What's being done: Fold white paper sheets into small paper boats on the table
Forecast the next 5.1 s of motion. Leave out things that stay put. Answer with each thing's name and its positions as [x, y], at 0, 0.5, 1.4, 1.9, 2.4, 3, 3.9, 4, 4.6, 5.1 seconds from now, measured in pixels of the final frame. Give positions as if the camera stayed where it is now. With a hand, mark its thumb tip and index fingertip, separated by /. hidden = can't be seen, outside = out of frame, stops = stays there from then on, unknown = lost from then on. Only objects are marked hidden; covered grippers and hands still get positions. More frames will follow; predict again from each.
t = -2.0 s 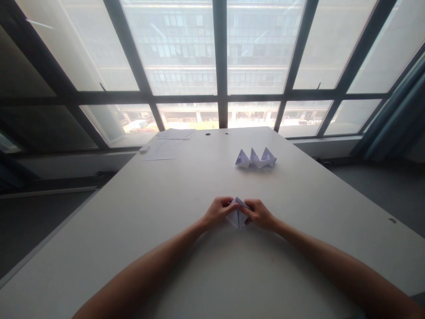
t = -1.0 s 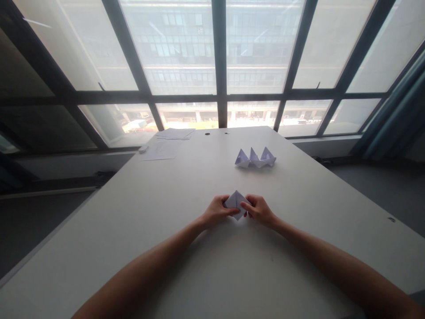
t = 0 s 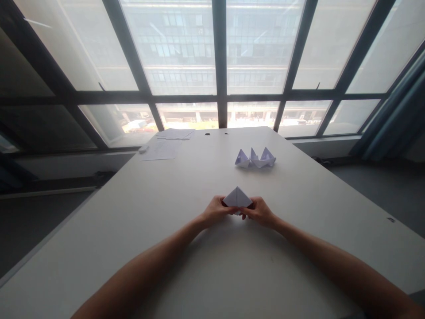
white folded paper boat: [237, 199] [238, 200] [238, 201] [238, 211] [238, 212] [238, 210] [241, 191] [242, 190] [242, 197] [244, 208]
left hand: [240, 209]/[238, 210] [241, 210]/[239, 211] [240, 209]/[239, 212] [240, 205]/[237, 211] [238, 203]/[238, 211] [236, 201]/[236, 209] [225, 191]/[227, 190] [224, 191]/[225, 190] [234, 202]/[233, 192] [236, 202]/[245, 205]
right hand: [239, 209]/[239, 212] [240, 210]/[239, 211] [240, 210]/[240, 210] [241, 207]/[245, 211] [241, 204]/[244, 211] [242, 203]/[243, 209] [258, 187]/[257, 187] [259, 186]/[258, 186] [259, 186]/[260, 189] [257, 189]/[258, 191]

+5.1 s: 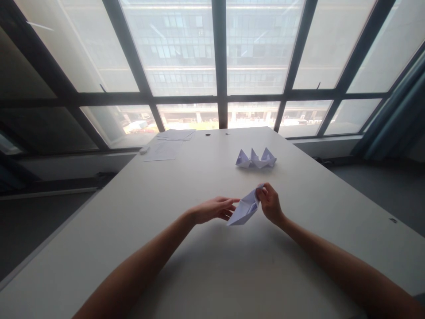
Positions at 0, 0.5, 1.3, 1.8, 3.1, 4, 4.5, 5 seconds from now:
white folded paper boat: [245, 209] [241, 224] [234, 199] [233, 203] [234, 211] [232, 206] [232, 209] [233, 203]
left hand: [236, 203]/[246, 206] [248, 219]/[244, 223] [236, 199]/[242, 199] [233, 199]/[237, 201] [230, 194]/[231, 195] [239, 203]/[237, 200] [230, 194]/[229, 193] [237, 201]/[238, 201]
right hand: [257, 190]/[258, 192] [249, 199]/[248, 201] [242, 204]/[249, 214] [240, 212]/[251, 220] [241, 213]/[253, 218] [241, 208]/[252, 218] [241, 210]/[254, 218] [243, 205]/[253, 215]

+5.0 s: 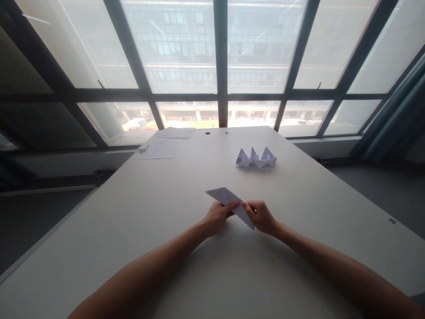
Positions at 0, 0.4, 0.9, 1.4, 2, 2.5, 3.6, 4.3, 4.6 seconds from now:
white folded paper boat: [232, 203] [233, 204] [233, 203] [233, 199] [222, 192] [232, 206] [233, 201] stops
left hand: [237, 201]/[238, 201] [224, 188]/[226, 188] [210, 181]/[221, 183] [234, 196]/[241, 201] [222, 187]/[227, 189] [226, 191]/[228, 191] [215, 183]/[222, 184] [231, 195]/[238, 196] [232, 196]/[238, 201]
right hand: [243, 204]/[253, 215] [242, 208]/[253, 215] [243, 207]/[255, 215] [242, 202]/[249, 215] [244, 201]/[244, 216] [240, 215]/[252, 220] [244, 207]/[256, 215] [244, 202]/[250, 212] [241, 205]/[248, 215]

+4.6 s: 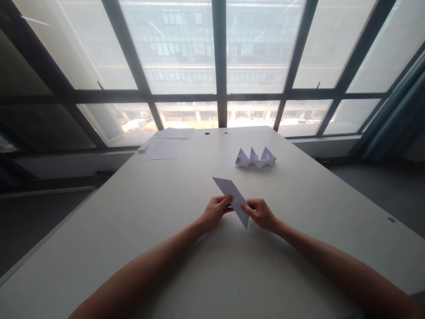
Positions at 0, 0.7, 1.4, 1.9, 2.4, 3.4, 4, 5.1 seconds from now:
white folded paper boat: [234, 198] [224, 188] [238, 199] [239, 201] [240, 211] [242, 199] [244, 201] [245, 206]
left hand: [232, 196]/[238, 201] [222, 189]/[226, 189] [239, 203]/[242, 195] [235, 199]/[241, 195] [241, 206]/[242, 210] [232, 197]/[239, 200] [234, 200]/[242, 202] [240, 207]/[244, 204]
right hand: [241, 205]/[248, 215] [241, 206]/[243, 219] [244, 199]/[241, 198] [243, 202]/[241, 207] [244, 204]/[248, 209] [248, 202]/[244, 199] [250, 201]/[244, 198] [245, 210]/[243, 209]

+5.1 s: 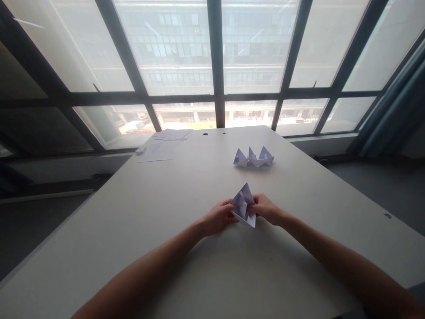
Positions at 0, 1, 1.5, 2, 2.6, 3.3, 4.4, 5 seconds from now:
white folded paper boat: [244, 206] [243, 205] [239, 202] [238, 198] [223, 162] stops
left hand: [238, 206]/[242, 203] [237, 205]/[241, 202] [235, 203]/[238, 199] [234, 198]/[235, 196] [207, 186]/[210, 183] [207, 186]/[211, 183] [228, 204]/[228, 191] unknown
right hand: [244, 209]/[242, 208] [246, 208]/[242, 203] [251, 192]/[251, 190] [240, 194]/[244, 198] [224, 160]/[227, 156] [223, 150]/[228, 149] [235, 202]/[234, 190] [235, 202]/[234, 190]

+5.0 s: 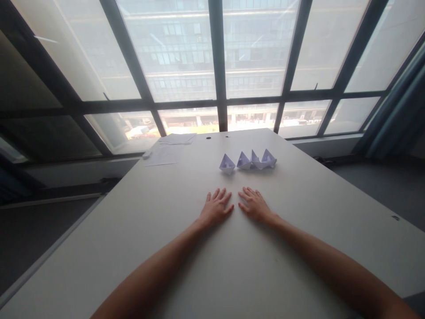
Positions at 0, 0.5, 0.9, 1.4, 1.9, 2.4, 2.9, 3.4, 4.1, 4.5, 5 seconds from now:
white folded paper boat: [227, 164] [227, 164] [227, 164] [227, 164] [227, 164] [227, 165] [226, 179] [229, 197] [234, 215] [234, 216] [232, 202]
right hand: [240, 204]/[238, 193] [240, 204]/[238, 193] [240, 204]/[238, 193] [239, 204]/[238, 193] [234, 193]/[233, 182] [228, 176]/[228, 170] [238, 190]/[235, 187] [242, 203]/[237, 196] [236, 201]/[230, 201] [237, 201]/[231, 198] [241, 198]/[235, 192]

